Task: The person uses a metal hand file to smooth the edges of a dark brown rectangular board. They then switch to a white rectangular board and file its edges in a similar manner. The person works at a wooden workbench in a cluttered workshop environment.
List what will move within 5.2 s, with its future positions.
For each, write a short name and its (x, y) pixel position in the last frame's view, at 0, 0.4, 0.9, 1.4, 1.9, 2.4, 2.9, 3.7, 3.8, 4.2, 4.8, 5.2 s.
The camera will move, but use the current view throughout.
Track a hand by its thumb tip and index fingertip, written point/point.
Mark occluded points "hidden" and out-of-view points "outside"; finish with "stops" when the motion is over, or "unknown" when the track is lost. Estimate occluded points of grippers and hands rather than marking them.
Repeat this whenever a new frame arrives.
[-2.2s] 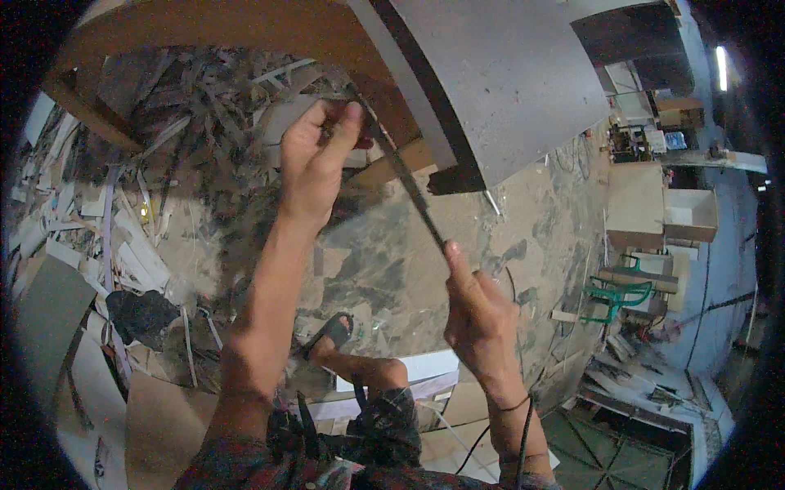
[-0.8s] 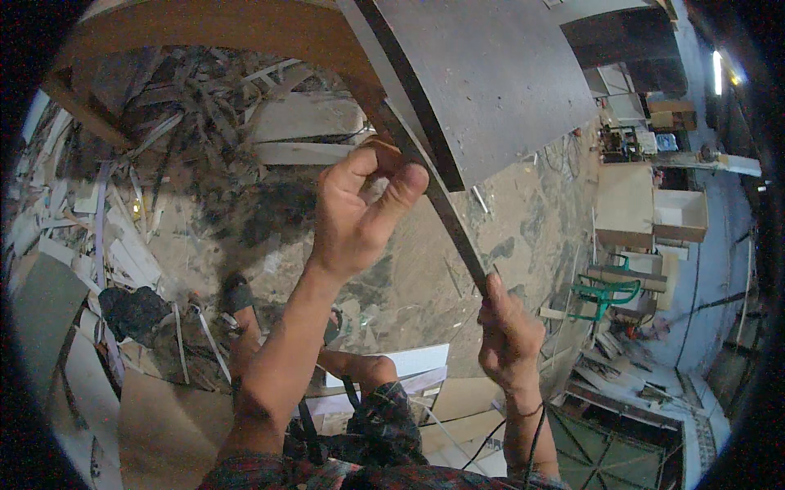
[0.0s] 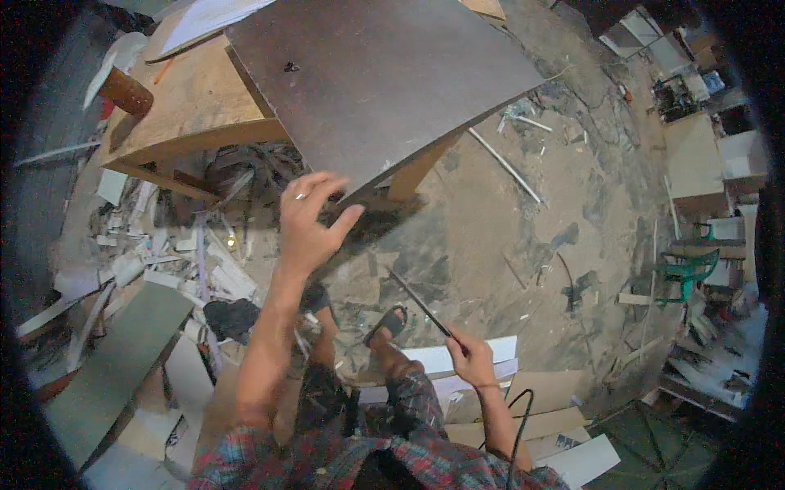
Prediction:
metal hand file with red handle: (427, 310) (463, 262) (466, 240) (425, 217) (512, 113) (522, 98) (549, 150) (517, 216) (512, 219) (508, 214) (520, 224) (526, 214)
left hand: (345, 203)/(335, 183) (381, 174)/(367, 141) (394, 179)/(379, 133) (362, 185)/(352, 131) (378, 184)/(371, 124) (395, 172)/(397, 106) (504, 107)/(511, 71) (519, 91)/(521, 66) (512, 92)/(516, 66) (504, 95)/(508, 71) (457, 123)/(462, 95) (338, 208)/(339, 188)
right hand: (449, 339)/(449, 320) (459, 314)/(463, 296) (456, 299)/(459, 279) (435, 281)/(434, 253) (491, 175)/(501, 143) (512, 156)/(521, 125) (524, 180)/(532, 174) (500, 243)/(502, 237) (496, 248)/(497, 243) (494, 242)/(496, 236) (504, 253)/(507, 247) (506, 249)/(512, 239)

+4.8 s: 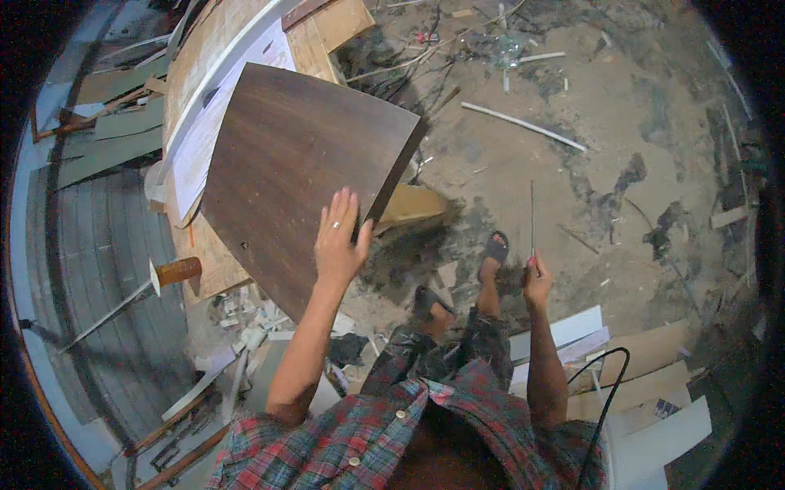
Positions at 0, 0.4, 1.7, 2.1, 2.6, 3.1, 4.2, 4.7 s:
metal hand file with red handle: (532, 230) (505, 249) (277, 220) stops
left hand: (368, 221)/(356, 195) (326, 317)/(319, 307) (337, 315)/(316, 298) (333, 328)/(326, 324) (328, 340)/(328, 339) (331, 317)/(319, 308) (328, 310)/(305, 316) (358, 266)/(348, 265)
right hand: (530, 261)/(536, 249) (503, 281)/(513, 264) (352, 266)/(346, 256) (304, 200)/(300, 179) (287, 251)/(284, 226) (365, 282)/(345, 273) (439, 114)/(430, 115) (391, 213)/(375, 217)

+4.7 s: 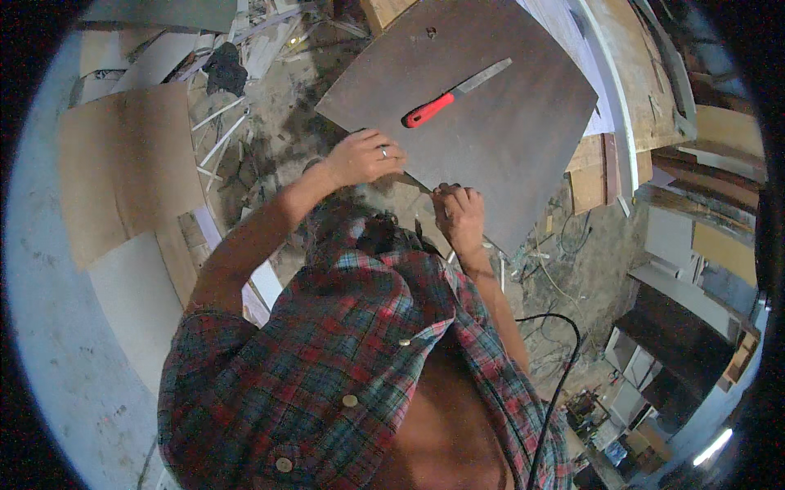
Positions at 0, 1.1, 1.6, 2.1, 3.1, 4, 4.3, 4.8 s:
metal hand file with red handle: (456, 93) (456, 93) (456, 93) (456, 93) (360, 22) outside stops
rectangular board with dark brown and white faces: (466, 116) (466, 116) (466, 116) (466, 116) (479, 90) (479, 96) (620, 129) hidden
left hand: (397, 171)/(400, 161) (350, 131)/(323, 89) (335, 111)/(333, 99) (330, 121)/(329, 106) (360, 42)/(346, 46) (385, 47)/(365, 44) (494, 43)/(481, 47) (520, 107)/(522, 80)
right hand: (441, 204)/(442, 193) (466, 226)/(476, 201) (394, 171)/(384, 138) (501, 252)/(506, 238) (525, 197)/(513, 195) (539, 202)/(525, 198) (640, 323)/(637, 316) outside

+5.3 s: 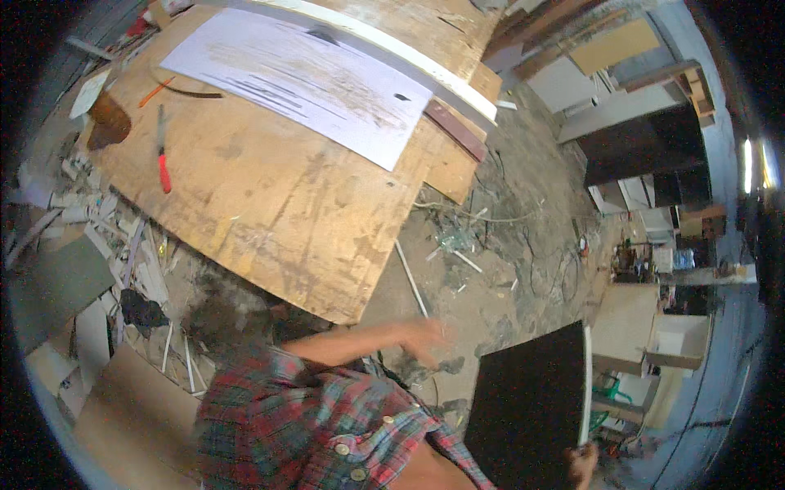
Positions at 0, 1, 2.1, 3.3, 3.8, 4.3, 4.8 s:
rectangular board with dark brown and white faces: (530, 410) (487, 396) (388, 459) (56, 330) (116, 161) (173, 146) (160, 150)
left hand: (434, 298)/(442, 284) (203, 291)/(190, 278) (325, 381)/(329, 374) (178, 266)/(196, 259) (173, 171)/(186, 165) (171, 179)/(186, 161) (187, 200)/(198, 182)
right hand: (575, 456)/(586, 451) (490, 437)/(510, 432) (388, 485)/(415, 477) (347, 489)/outside (288, 265)/(264, 231) (299, 251)/(288, 225) (300, 256)/(293, 232)

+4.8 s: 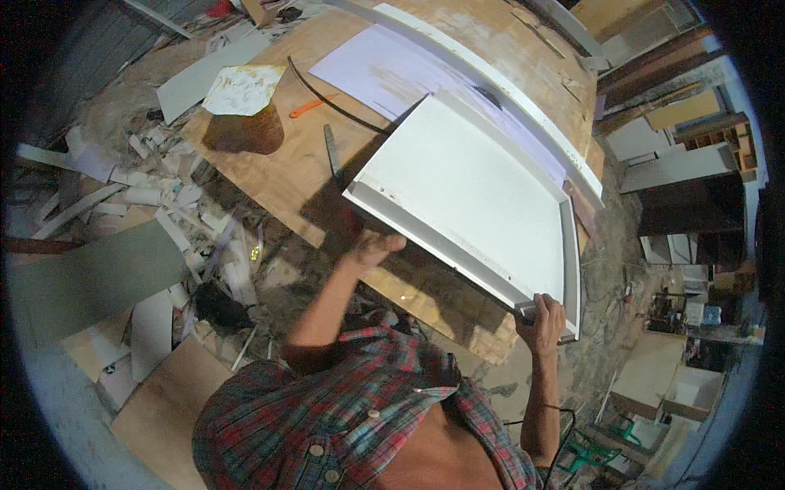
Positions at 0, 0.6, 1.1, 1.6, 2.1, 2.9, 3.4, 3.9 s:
metal hand file with red handle: (336, 169) (336, 169) (331, 151) (402, 62) (457, 191) (538, 386) (521, 390) (507, 383)
rectangular board with dark brown and white faces: (472, 208) (468, 204) (490, 209) (495, 217) (504, 228) (517, 242) (526, 249) (499, 252)
curved dark edge banding strip: (332, 105) (336, 86) hidden hidden hidden hidden hidden hidden
left hand: (405, 238)/(400, 215) (354, 89)/(352, 90) (359, 156)/(342, 114) (393, 69)/(393, 51) (466, 192)/(473, 175) (473, 337)/(496, 313) (488, 332)/(501, 313) (483, 336)/(488, 331)
right hand: (520, 308)/(537, 294) (511, 313)/(524, 292) (506, 317)/(505, 296) (476, 304)/(474, 279) (456, 292)/(460, 275) (536, 396)/(542, 392) (519, 404)/(516, 401) (496, 409)/(496, 403)

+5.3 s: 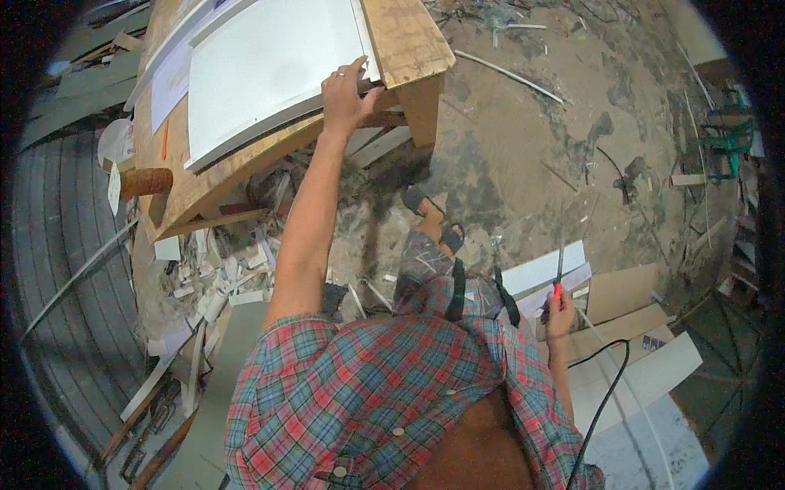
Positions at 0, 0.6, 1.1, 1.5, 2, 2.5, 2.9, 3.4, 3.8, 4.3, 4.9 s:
metal hand file with red handle: (561, 263) (542, 233) (529, 151) (511, 106) (450, 0) (399, 11) (394, 11) (374, 6) outside outside outside
rectangular board with dark brown and white faces: (280, 67) (285, 67) (282, 50) (279, 42) (283, 27) (281, 26) (282, 34) (299, 25) (303, 22) stops
left hand: (380, 89)/(364, 56) (380, 95)/(368, 65) (385, 102)/(368, 68) (380, 104)/(369, 73) (364, 46)/(341, 41) (363, 27)/(352, 39) (371, 43)/(355, 46) (362, 28)/(349, 42) stops
right hand: (552, 294)/(552, 289) (538, 259)/(539, 251) (528, 194)/(529, 186) (511, 129)/(510, 121) (476, 21)/(473, 20) (455, 7)/(440, 1) outside outside outside outside outside

